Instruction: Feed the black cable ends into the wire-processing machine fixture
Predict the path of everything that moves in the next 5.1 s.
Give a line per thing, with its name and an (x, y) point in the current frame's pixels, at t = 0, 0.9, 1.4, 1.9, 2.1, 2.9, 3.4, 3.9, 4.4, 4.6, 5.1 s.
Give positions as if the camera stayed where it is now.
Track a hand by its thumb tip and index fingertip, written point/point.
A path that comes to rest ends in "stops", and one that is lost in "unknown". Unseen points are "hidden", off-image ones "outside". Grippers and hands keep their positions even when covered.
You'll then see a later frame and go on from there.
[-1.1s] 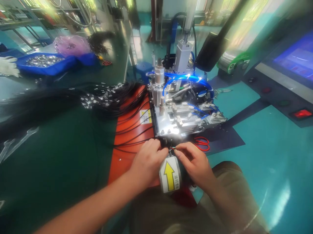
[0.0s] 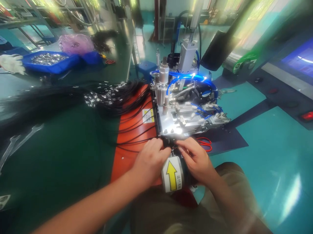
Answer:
single black cable: (173, 150) (172, 150) (165, 148) (160, 150) (139, 141) stops
left hand: (165, 152)/(168, 153) (165, 153)/(167, 154) (158, 154)/(159, 157) (151, 162)/(158, 166) (136, 149)/(144, 150) unknown
right hand: (181, 148)/(174, 144) (178, 145)/(177, 150) (179, 145)/(178, 151) (169, 196)/(168, 203) (156, 208)/(154, 215) outside (113, 216)/(107, 217) (174, 156)/(172, 155) (183, 161)/(184, 153) (185, 162)/(185, 154) (183, 165)/(180, 152)

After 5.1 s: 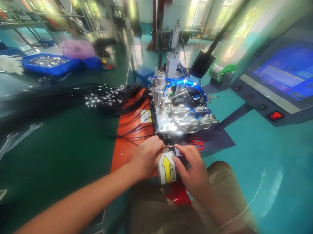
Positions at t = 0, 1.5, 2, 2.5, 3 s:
left hand: (163, 148)/(162, 152) (164, 149)/(162, 153) (164, 149)/(162, 152) (165, 150)/(163, 154) (162, 149)/(167, 148)
right hand: (177, 157)/(174, 146) (174, 145)/(173, 149) (173, 143)/(173, 149) (173, 144)/(176, 151) (174, 141)/(173, 149)

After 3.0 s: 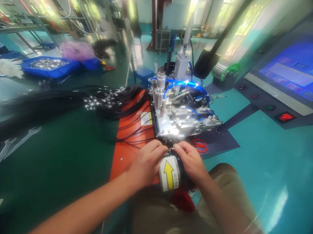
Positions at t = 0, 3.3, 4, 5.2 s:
left hand: (164, 153)/(169, 153) (158, 154)/(161, 155) (161, 151)/(166, 150) (161, 150)/(167, 150)
right hand: (176, 145)/(176, 153) (187, 152)/(187, 148) (178, 143)/(174, 149) (175, 144)/(174, 151)

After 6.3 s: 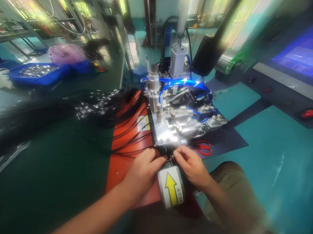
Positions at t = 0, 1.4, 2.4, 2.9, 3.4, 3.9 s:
left hand: (162, 161)/(167, 161) (161, 167)/(168, 159) (159, 166)/(167, 160) (159, 167)/(167, 161) (159, 166)/(167, 160) (156, 166)/(160, 165)
right hand: (175, 152)/(176, 160) (175, 161)/(173, 166) (176, 157)/(177, 164) (177, 155)/(173, 155) (176, 154)/(174, 157) (174, 153)/(174, 159)

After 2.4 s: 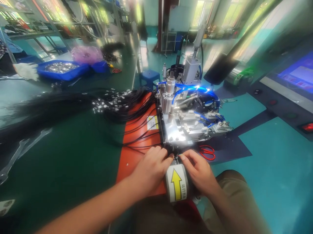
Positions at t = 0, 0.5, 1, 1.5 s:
left hand: (167, 162)/(173, 158) (167, 162)/(173, 158) (167, 162)/(173, 158) (164, 161)/(167, 162)
right hand: (182, 155)/(182, 162) (184, 153)/(179, 154) (182, 152)/(181, 155) (181, 152)/(180, 157)

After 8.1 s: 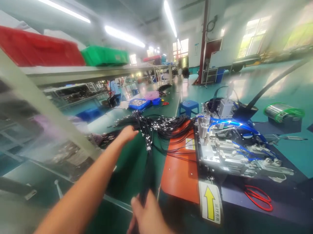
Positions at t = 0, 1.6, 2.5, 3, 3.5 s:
red-handled scissors: (256, 196) (201, 201) (176, 171) (257, 202) hidden
bundle of black cables: (149, 159) (146, 168) (147, 166) (146, 164) (143, 162)
left hand: (140, 126)/(139, 127) (150, 158)/(150, 153) (144, 150)/(144, 152) (147, 150)/(146, 153) (145, 150)/(146, 150)
right hand: (128, 192)/(136, 197) (188, 190)/(189, 198) (173, 168)/(176, 173) (251, 201)/(251, 199) (215, 182)/(210, 176)

